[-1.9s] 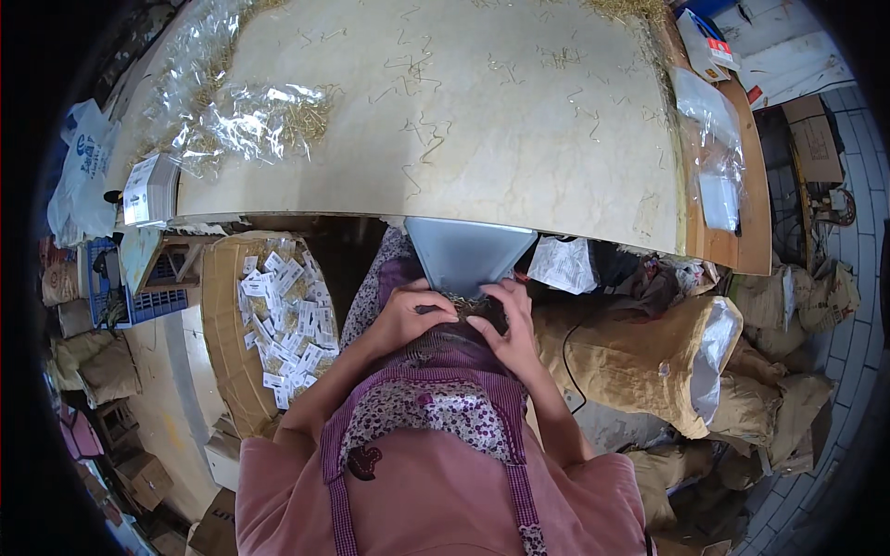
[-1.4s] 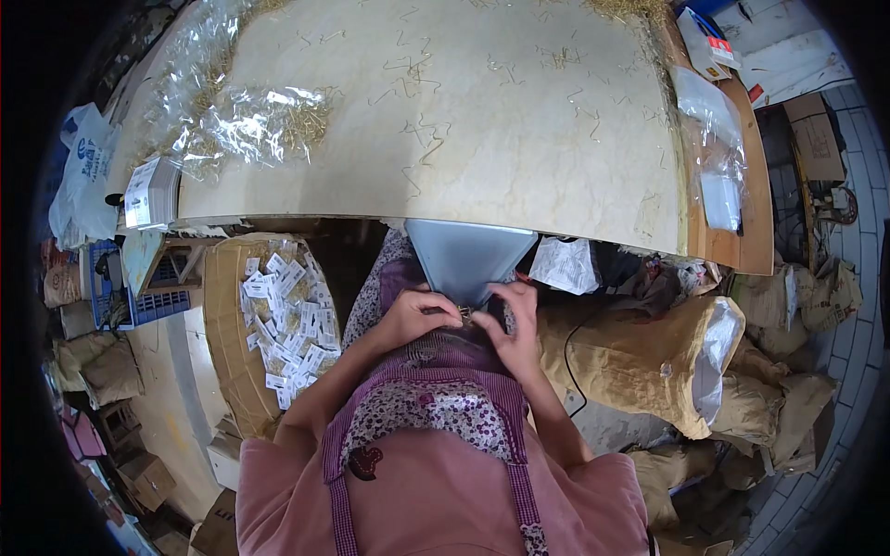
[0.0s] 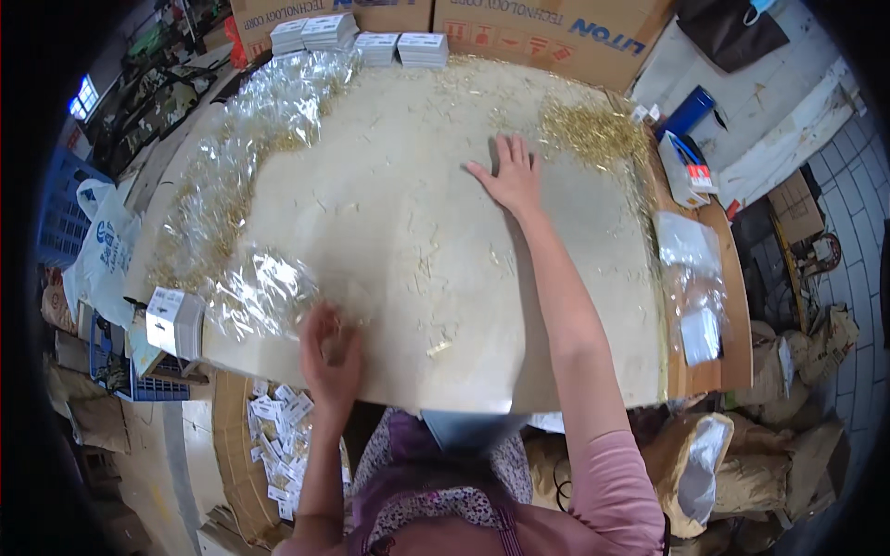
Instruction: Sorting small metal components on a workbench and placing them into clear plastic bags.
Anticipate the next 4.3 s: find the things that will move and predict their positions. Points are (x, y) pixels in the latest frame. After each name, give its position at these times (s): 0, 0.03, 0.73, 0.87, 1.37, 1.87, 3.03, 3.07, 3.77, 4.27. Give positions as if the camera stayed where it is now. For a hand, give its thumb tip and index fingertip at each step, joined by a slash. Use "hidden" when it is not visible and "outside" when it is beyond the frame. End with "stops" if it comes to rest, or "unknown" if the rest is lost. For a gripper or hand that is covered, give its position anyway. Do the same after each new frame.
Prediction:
small clear plastic bag: (348, 306) (337, 305) (324, 313) (324, 294) (337, 311) stops
small clear plastic bag: hidden hidden hidden hidden (701, 327) (499, 451) (465, 473) (465, 472) (468, 474) (456, 471)
small bunch of gold metal hooks: hidden hidden (472, 205) (505, 242) (517, 275) stops
left hand: (355, 330)/(324, 295) (355, 334)/(323, 300) (344, 333)/(313, 304) (350, 326)/(334, 292) (371, 385)/(358, 361) (483, 441)/(488, 419) (459, 453)/(458, 448) (459, 455)/(456, 450) (455, 468)/(463, 459) (442, 461)/(434, 455)
right hand: (472, 165)/(505, 136) (468, 158)/(502, 130) (449, 211)/(454, 177) (471, 252)/(474, 215) (686, 339)/(691, 334) (508, 448)/(503, 447) (482, 460)/(479, 452) (482, 461)/(478, 456) (481, 461)/(482, 475) (471, 465)/(481, 466)

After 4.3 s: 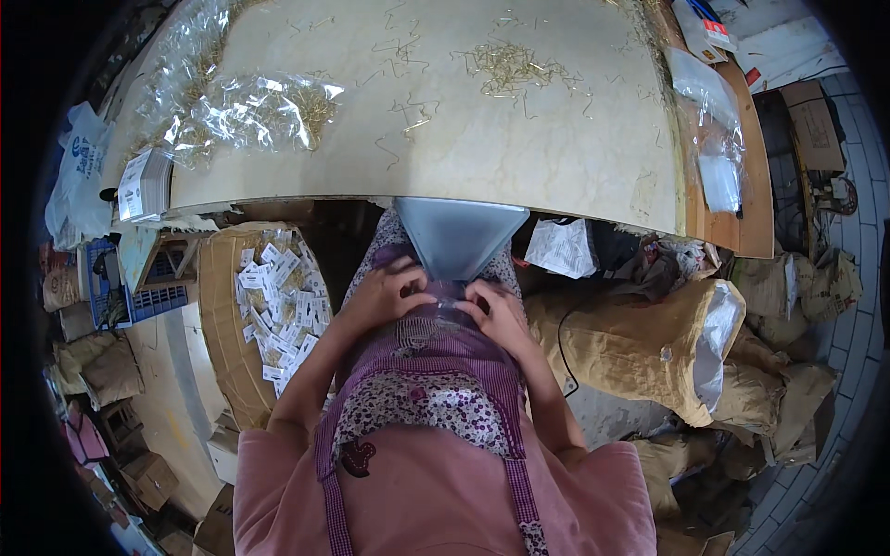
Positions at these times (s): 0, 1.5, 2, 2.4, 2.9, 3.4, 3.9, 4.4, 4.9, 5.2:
small clear plastic bag: (445, 309) (460, 297) (456, 301) (448, 319) (443, 200) (305, 118) (312, 105) stops
small clear plastic bag: hidden hidden hidden hidden hidden hidden hidden hidden (707, 173) (636, 201)
small bunch of gold metal hooks: (508, 67) (462, 263) (460, 292) hidden hidden hidden hidden hidden hidden hidden
left hand: (429, 295)/(420, 288) (444, 298)/(444, 292) (442, 307)/(445, 301) (439, 324)/(441, 320) (408, 206)/(406, 194) (298, 129)/(282, 116) (311, 131)/(308, 111) (392, 200)/(393, 176) (401, 209)/(403, 185) (449, 230)/(450, 185)
right hand: (462, 301)/(474, 303) (498, 250)/(492, 229) (458, 306)/(468, 273) (460, 318)/(455, 307) (506, 185)/(511, 160) (608, 28)/(632, 26) (629, 112)/(630, 84) (710, 181)/(714, 177) (713, 176)/(714, 181) (629, 200)/(626, 197)

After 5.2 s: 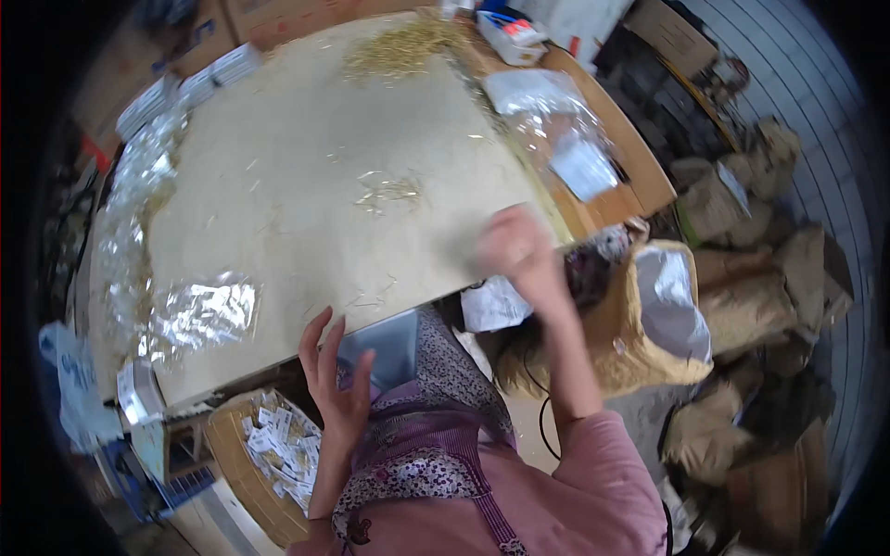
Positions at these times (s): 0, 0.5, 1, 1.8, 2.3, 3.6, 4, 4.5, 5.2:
small clear plastic bag: (503, 246) (386, 395) (373, 394) (401, 404) (409, 397) (420, 401) stops
small bunch of gold metal hooks: (388, 192) (388, 192) (388, 192) (388, 192) (388, 192) (371, 329) (415, 393) (419, 392) hidden
left hand: (365, 354)/(344, 324) (378, 383)/(369, 353) (361, 377)/(344, 350) (391, 409)/(380, 406) (399, 398)/(397, 391) (406, 397)/(404, 392) (397, 398)/(399, 396) (402, 397)/(402, 393) (408, 397)/(408, 393)
right hand: (497, 249)/(494, 248) (375, 396)/(374, 391) (378, 382)/(377, 376) (413, 399)/(427, 395) (421, 292)/(432, 255) (342, 326)/(328, 302) (463, 206)/(444, 178) (440, 242)/(394, 231) (428, 396)/(415, 381)

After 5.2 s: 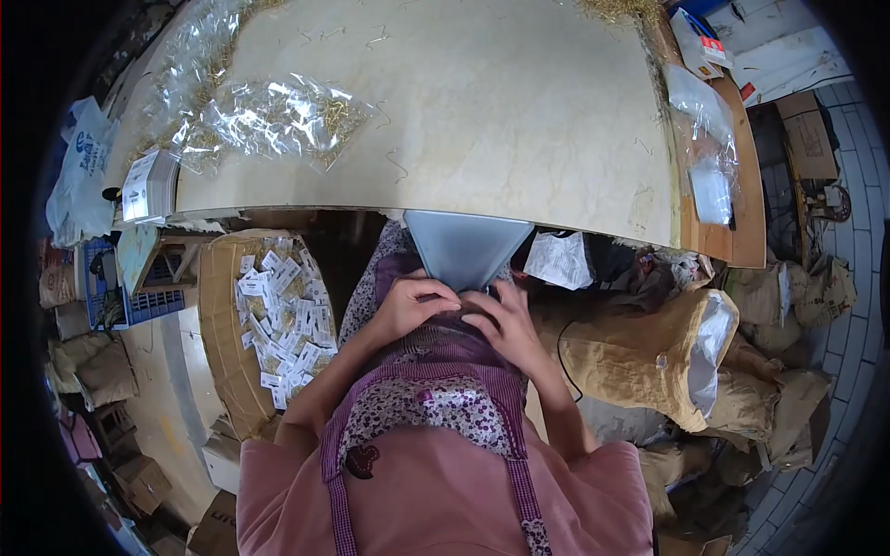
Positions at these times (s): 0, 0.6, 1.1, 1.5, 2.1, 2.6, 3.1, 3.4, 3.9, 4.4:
small clear plastic bag: (460, 313) (458, 326) (465, 268) (419, 226) (438, 289) (456, 324) (457, 309) (466, 316) (462, 329) (355, 147)
left hand: (452, 306)/(453, 302) (448, 326)/(452, 323) (449, 267)/(450, 258) (400, 226)/(396, 219) (424, 288)/(423, 282) (445, 313)/(442, 312) (441, 307)/(434, 301) (449, 309)/(448, 306) (453, 321)/(454, 318) (340, 174)/(324, 152)
right hand: (473, 315)/(469, 294) (472, 319)/(468, 311) (487, 244)/(485, 241) (430, 134)/(412, 115) (468, 204)/(425, 185) (474, 312)/(478, 310) (484, 275)/(492, 268) (445, 237)/(436, 207) (472, 328)/(475, 314) (392, 159)/(374, 102)

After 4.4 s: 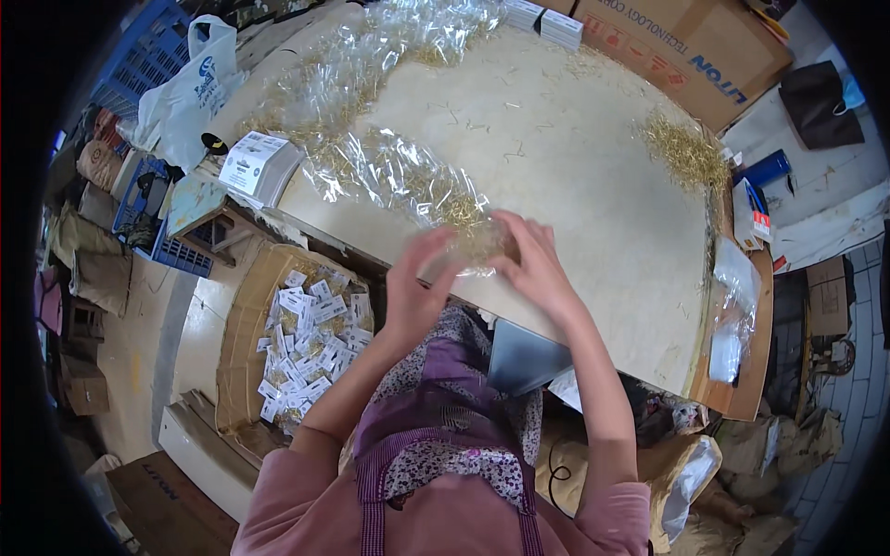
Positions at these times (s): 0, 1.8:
small clear plastic bag: (476, 246) (445, 200)
large pile of gold metal hooks: (686, 152) (626, 201)
left hand: (455, 262)/(451, 239) (612, 220)/(632, 189)
right hand: (494, 265)/(498, 211) (663, 242)/(685, 215)

